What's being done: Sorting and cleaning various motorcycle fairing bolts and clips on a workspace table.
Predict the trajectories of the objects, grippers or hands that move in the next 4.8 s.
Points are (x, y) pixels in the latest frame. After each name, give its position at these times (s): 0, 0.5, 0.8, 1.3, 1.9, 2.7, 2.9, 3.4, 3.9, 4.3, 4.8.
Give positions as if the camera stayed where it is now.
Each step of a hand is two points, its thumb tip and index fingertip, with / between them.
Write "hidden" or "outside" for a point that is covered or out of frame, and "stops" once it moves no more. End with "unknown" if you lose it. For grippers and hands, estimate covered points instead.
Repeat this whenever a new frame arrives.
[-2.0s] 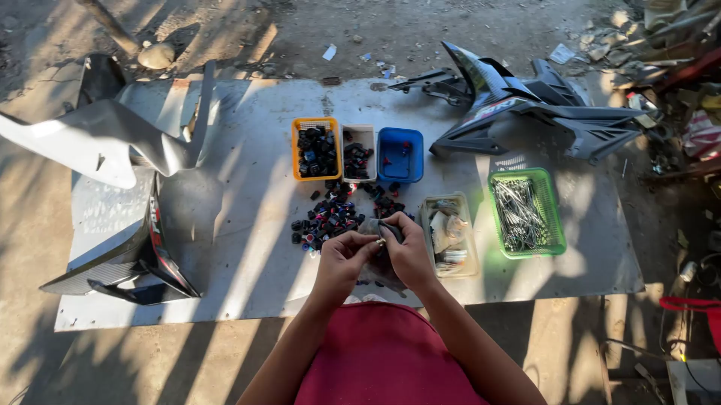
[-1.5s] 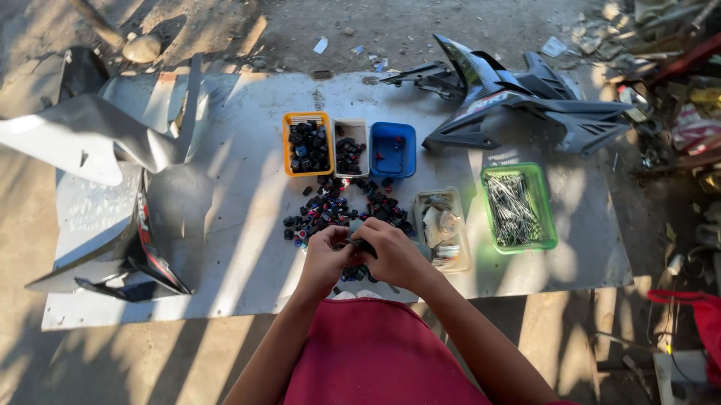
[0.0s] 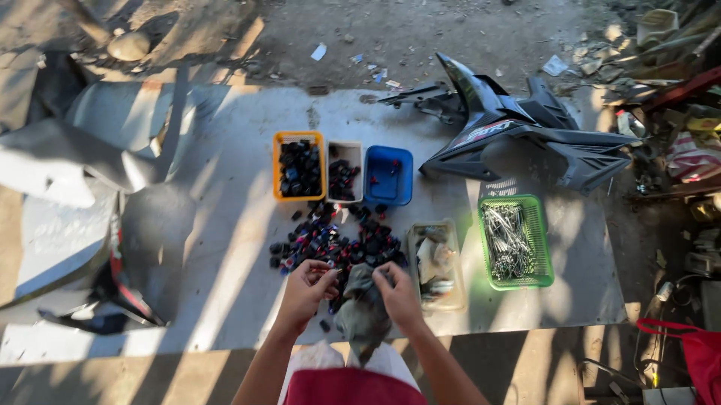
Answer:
grey cleaning cloth: (363, 313) (370, 250) (371, 274) (369, 273) (363, 277) (355, 289) (358, 285) (351, 290) (371, 284) (359, 298) (366, 289)
small red-headed bolt: (336, 271) (375, 185) (391, 172) stops
black switch with red button: hidden hidden hidden (356, 222) (353, 277) (342, 275) (347, 274) (344, 264) (355, 271) stops
left hand: (334, 272)/(330, 270) (375, 184)/(372, 183) (364, 214)/(364, 214) (362, 227)/(358, 222) (357, 283)/(360, 279) (345, 273)/(342, 264) (348, 276)/(345, 266) (341, 268)/(338, 259) (355, 277)/(362, 261) (348, 272)/(351, 260) (353, 269)/(352, 256)
right hand: (376, 272)/(372, 277) (379, 244)/(384, 234) (395, 263)/(398, 256) (399, 262)/(393, 259) (368, 276)/(370, 274) (349, 298)/(348, 281) (363, 280)/(357, 273) (346, 299)/(340, 296) (362, 288)/(362, 281) (359, 292)/(356, 283) (370, 275)/(360, 267)

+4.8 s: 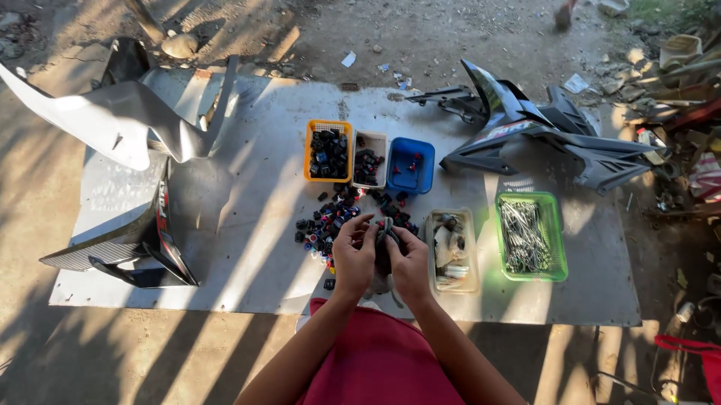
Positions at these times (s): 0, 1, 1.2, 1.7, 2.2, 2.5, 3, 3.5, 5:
grey cleaning cloth: (385, 250) (378, 243) (387, 252) (365, 260) (392, 252) (376, 254) (368, 257) (373, 248) (391, 248)
black switch with red button: (374, 226) (369, 221) (356, 216) (350, 210) (389, 228) (354, 224) (361, 175) hidden hidden
black plastic switch: hidden hidden hidden hidden hidden hidden hidden (365, 197) (375, 239)
left hand: (375, 226)/(375, 214) (365, 220)/(372, 217) (351, 218)/(359, 211) (359, 226)/(362, 218) (384, 234)/(384, 223) (358, 222)/(357, 221) (363, 178)/(360, 178) (370, 200)/(365, 199) (375, 243)/(379, 231)
right hand: (390, 236)/(381, 229) (377, 237)/(374, 235) (396, 240)/(393, 227) (400, 233)/(397, 223) (407, 229)/(402, 221) (368, 256)/(369, 251) (383, 239)/(382, 242) (395, 232)/(397, 223) (385, 252)/(382, 241)

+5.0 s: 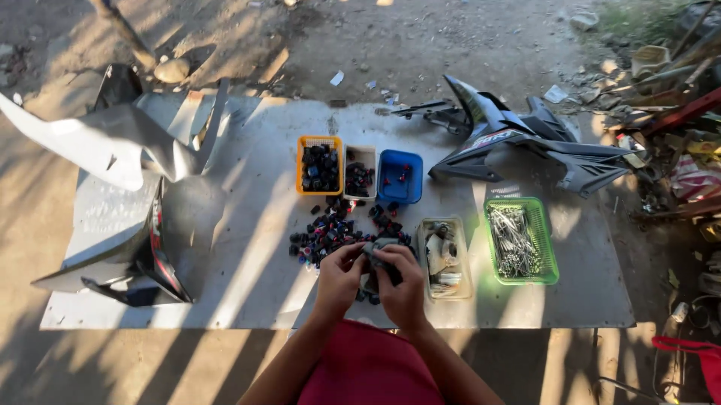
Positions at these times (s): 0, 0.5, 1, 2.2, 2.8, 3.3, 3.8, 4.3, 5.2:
grey cleaning cloth: (381, 259) (371, 266) (365, 248) (365, 273) (365, 269) (360, 267) (359, 273) (365, 278) (382, 279)
black plastic switch: (366, 252) (358, 249) (354, 250) (349, 252) (349, 255) (349, 258) (341, 265) (350, 261) (367, 250)
left hand: (366, 255)/(369, 244) (361, 251)/(364, 239) (349, 241)/(356, 237) (329, 249)/(363, 240) (364, 283)/(339, 224) (346, 241)/(353, 252) (344, 246)/(341, 250) (340, 243)/(365, 242) (367, 253)/(365, 249)
right hand: (375, 263)/(372, 252) (372, 254)/(367, 245) (368, 248)/(362, 240) (373, 244)/(367, 238) (359, 265)/(349, 257) (363, 255)/(356, 248) (357, 261)/(351, 254) (372, 264)/(363, 254) (391, 255)/(384, 245)

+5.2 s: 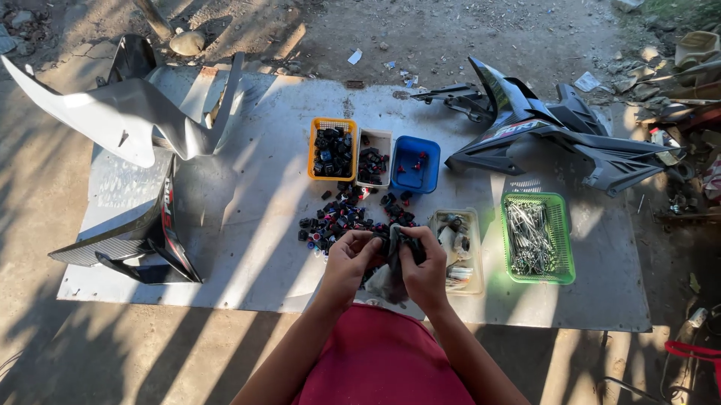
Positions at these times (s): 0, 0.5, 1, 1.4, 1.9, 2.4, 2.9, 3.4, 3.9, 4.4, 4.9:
grey cleaning cloth: (393, 268) (387, 265) (379, 264) (367, 241) (362, 237) (355, 222) (357, 228) (360, 234) (364, 244) (387, 233) (384, 221)
black plastic switch: (380, 236) (385, 230) (363, 212) (349, 201) (337, 191) hidden hidden hidden hidden hidden hidden
black switch with red button: hidden hidden hidden hidden hidden hidden (334, 194) (356, 223) (360, 220) (366, 215) (358, 219)
left hand: (379, 240)/(377, 235) (379, 228)/(381, 220) (367, 224)/(383, 237) (351, 221)/(375, 225) (331, 185)/(343, 191) unknown
right hand: (404, 244)/(399, 233) (397, 251)/(394, 246) (378, 260)/(369, 247) (372, 238)/(369, 234) (377, 212)/(371, 210) (370, 203)/(366, 205) (371, 207)/(368, 208) (365, 226)/(358, 217) (371, 249)/(364, 237) (394, 216)/(391, 205) (404, 208)/(394, 193)

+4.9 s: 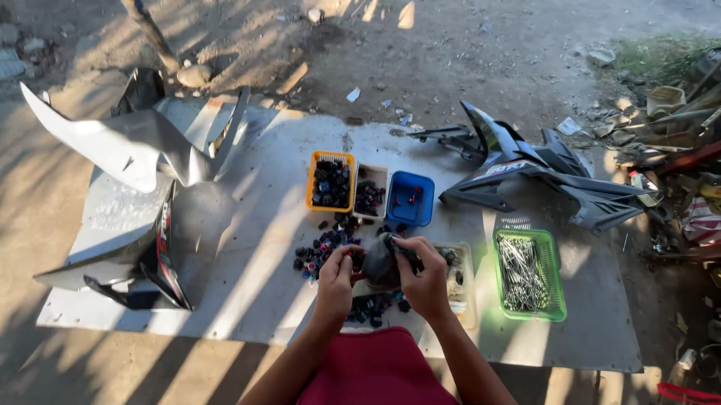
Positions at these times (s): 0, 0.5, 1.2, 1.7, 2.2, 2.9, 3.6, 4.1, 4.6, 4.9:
grey cleaning cloth: (381, 264) (371, 278) (365, 261) (341, 263) (300, 286) (319, 281) (339, 282) (338, 287) (370, 275) (376, 270)
left hand: (348, 257)/(364, 249) (365, 258)/(368, 252) (356, 254)/(357, 244) (339, 257)/(345, 248) (292, 281)/(298, 268) (306, 277)/(309, 260) (320, 280)/(326, 269) (327, 270)/(324, 248) (361, 266)/(362, 253) (369, 267)/(371, 248)
right hand: (399, 253)/(390, 239) (383, 268)/(376, 253) (375, 258)/(371, 245) (354, 266)/(348, 253) (308, 279)/(301, 270) (321, 273)/(316, 266) (339, 266)/(334, 258) (336, 269)/(329, 278) (372, 268)/(365, 270) (382, 268)/(378, 263)

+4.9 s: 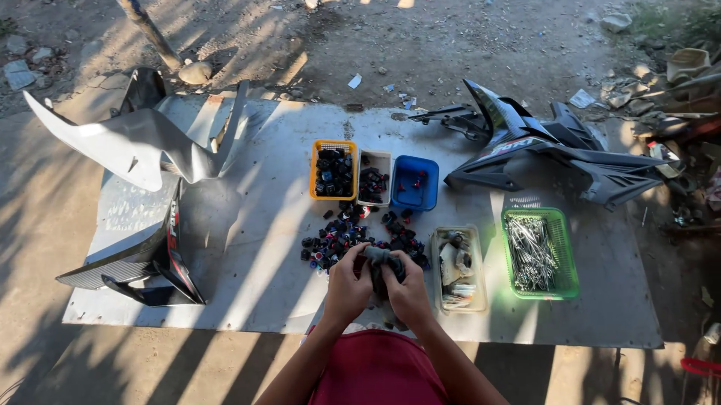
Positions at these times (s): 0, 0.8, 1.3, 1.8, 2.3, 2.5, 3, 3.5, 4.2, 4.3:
grey cleaning cloth: (380, 268) (377, 273) (384, 257) (388, 252) (385, 261) (387, 266) (388, 249) (386, 269) (383, 268) (380, 263)
black switch with red button: hidden hidden (354, 247) (353, 211) hidden hidden hidden hidden hidden hidden
small black switch part: hidden hidden hidden hidden hidden (358, 222) (373, 252) (374, 260) (370, 268) (368, 263)
left hand: (371, 266)/(373, 246) (365, 265)/(375, 246) (353, 249)/(358, 240) (354, 214)/(353, 206) (365, 220)/(364, 215) (363, 230)/(359, 225) (381, 252)/(383, 241) (388, 273)/(386, 248) (368, 261)/(373, 252) (372, 259)/(377, 254)
right hand: (385, 265)/(381, 261) (383, 258)/(381, 257) (403, 236)/(401, 230) (404, 244)/(403, 242) (404, 256)/(402, 253) (410, 261)/(406, 258) (393, 252)/(395, 245) (388, 279)/(387, 254) (391, 269)/(394, 257) (387, 263)/(386, 261)

